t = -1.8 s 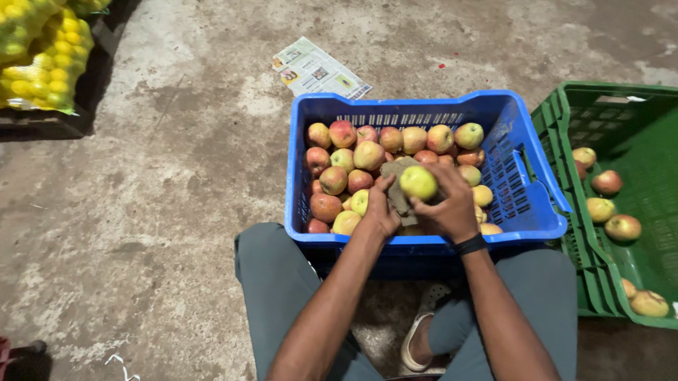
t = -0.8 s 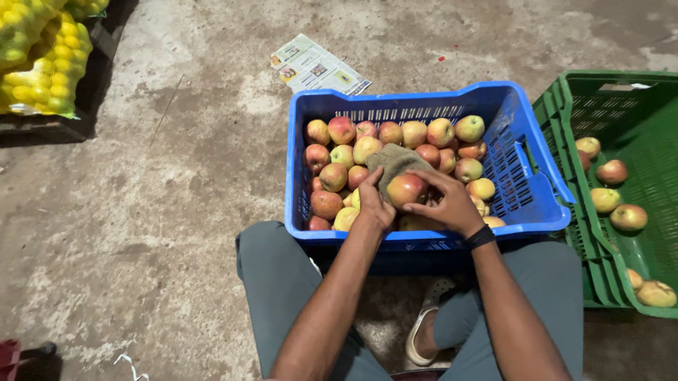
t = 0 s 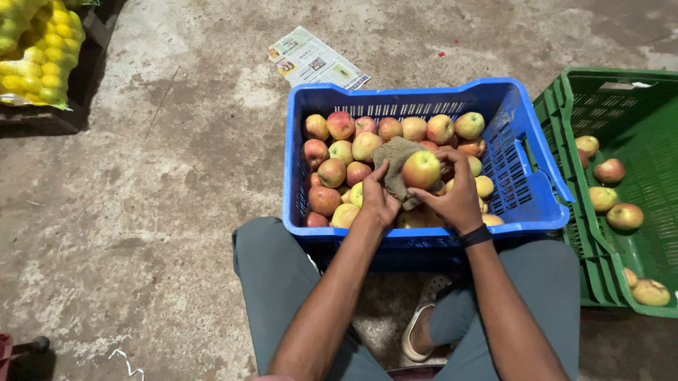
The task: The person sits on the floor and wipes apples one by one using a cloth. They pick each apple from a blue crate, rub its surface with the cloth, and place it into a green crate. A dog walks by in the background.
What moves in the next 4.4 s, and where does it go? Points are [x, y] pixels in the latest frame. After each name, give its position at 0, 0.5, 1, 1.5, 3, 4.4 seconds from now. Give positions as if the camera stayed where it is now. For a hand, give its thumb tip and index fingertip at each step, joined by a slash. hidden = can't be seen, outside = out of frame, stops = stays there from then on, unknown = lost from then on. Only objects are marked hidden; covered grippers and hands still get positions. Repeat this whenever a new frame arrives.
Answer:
green and red apple: [422, 170] [419, 175] [420, 178] [413, 194] [410, 189] [409, 185]
right hand: [410, 190]/[436, 155] [406, 194]/[424, 156] [410, 199]/[420, 162] [406, 211]/[411, 174] [408, 213]/[414, 168] [410, 209]/[417, 161]

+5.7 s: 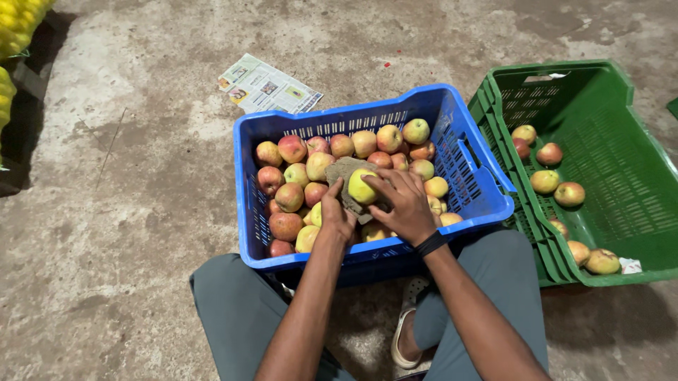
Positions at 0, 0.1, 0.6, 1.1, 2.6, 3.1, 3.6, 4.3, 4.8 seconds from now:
grey-brown cloth: [344, 177] [344, 177] [349, 179] [352, 177] [348, 183] [346, 182] [348, 180] [350, 179] [349, 192]
green and red apple: [363, 186] [365, 186] [372, 186] [365, 198] [366, 196] [362, 199] [361, 203] [367, 192] [364, 185]
right hand: [370, 210]/[365, 178] [369, 212]/[363, 181] [375, 208]/[365, 177] [363, 215]/[363, 178] [364, 214]/[366, 176] [360, 218]/[360, 176] [361, 218]/[360, 180] [359, 211]/[371, 170] [358, 204]/[378, 168]

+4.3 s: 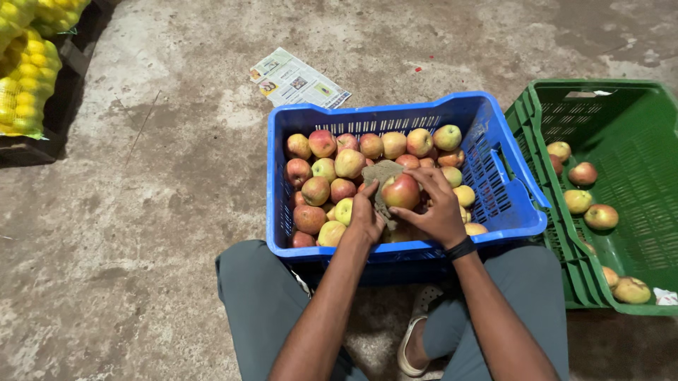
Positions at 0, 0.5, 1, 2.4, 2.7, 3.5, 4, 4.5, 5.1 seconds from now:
grey-brown cloth: [379, 178] [376, 191] [395, 197] [391, 194] [390, 193] [374, 180] [369, 184] stops
green and red apple: [400, 192] [400, 184] [458, 168] hidden [562, 174] stops
red and yellow apple: [418, 142] [418, 142] [418, 142] [415, 138] [421, 138] [391, 196] [391, 190] stops
right hand: [393, 209]/[407, 169] [390, 203]/[415, 168] [441, 180]/[478, 158] [407, 149]/[419, 126] [415, 147]/[428, 125] [392, 213]/[393, 177] [392, 210]/[399, 171] stops

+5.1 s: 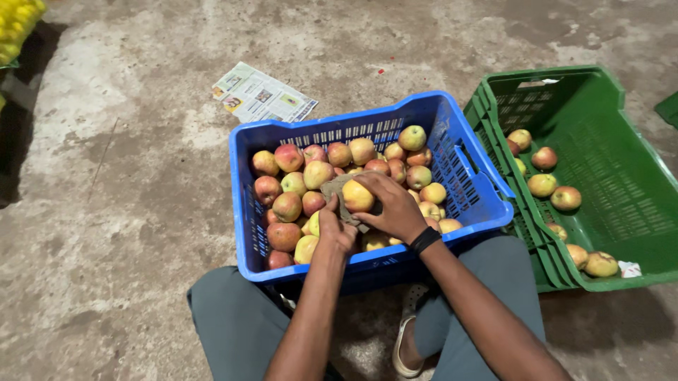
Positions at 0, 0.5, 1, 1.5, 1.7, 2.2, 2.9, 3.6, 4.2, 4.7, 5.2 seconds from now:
left hand: [333, 191]/[348, 182] [332, 188]/[346, 181] [334, 190]/[352, 184] [332, 191]/[349, 182] [330, 192]/[349, 184] [325, 190]/[347, 180] [316, 188]/[341, 179] [317, 188]/[344, 178] [317, 191]/[342, 180] [321, 191]/[344, 182] [323, 186]/[339, 176]
right hand: [355, 215]/[358, 180] [353, 205]/[357, 171] [357, 215]/[355, 185] [347, 211]/[357, 176] [353, 215]/[353, 190] [341, 218]/[343, 184] [348, 218]/[352, 183] [350, 213]/[355, 182] [347, 220]/[347, 188] [343, 218]/[345, 184] [347, 218]/[346, 178]

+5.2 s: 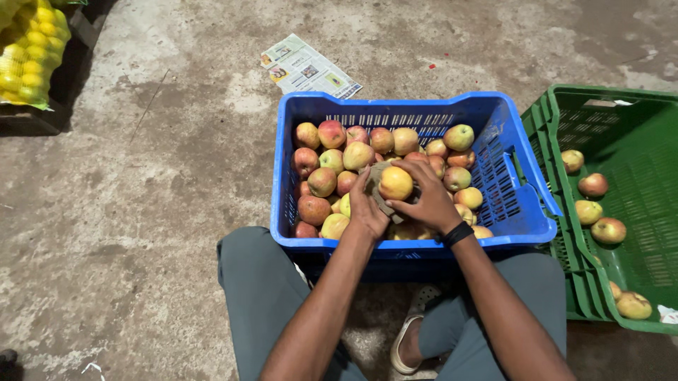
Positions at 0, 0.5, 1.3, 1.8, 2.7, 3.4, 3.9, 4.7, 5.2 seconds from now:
grey-brown cloth: [376, 184] [382, 187] [377, 179] [378, 174] [382, 172] [386, 183] [375, 180] stops
red and yellow apple: [395, 184] [400, 177] [402, 180] [403, 182] [402, 194] [413, 167] [397, 176] [403, 190] [398, 190]
left hand: [367, 168]/[384, 161] [365, 165]/[383, 157] [366, 176]/[382, 168] [367, 174]/[381, 166] [376, 174]/[386, 169] [381, 174]/[386, 167] [371, 175]/[383, 168] stops
right hand: [389, 204]/[395, 164] [393, 196]/[406, 158] [391, 202]/[402, 157] [392, 199]/[404, 162] [393, 203]/[398, 170] [397, 194]/[413, 148] [391, 200]/[398, 163] stops

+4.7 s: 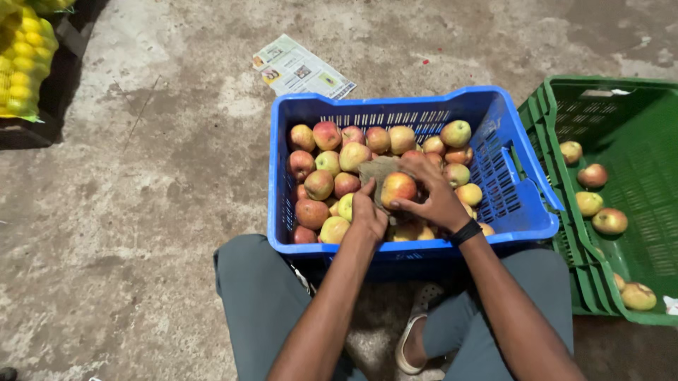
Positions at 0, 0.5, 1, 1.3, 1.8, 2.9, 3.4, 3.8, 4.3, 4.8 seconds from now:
grey-brown cloth: [375, 174] [373, 176] [376, 178] [371, 173] [369, 187] [367, 181] [364, 172] [374, 165] [375, 162] [375, 160]
red and yellow apple: [398, 190] [393, 190] [404, 185] [395, 185] [388, 177] [386, 184] [384, 183] [396, 180] stops

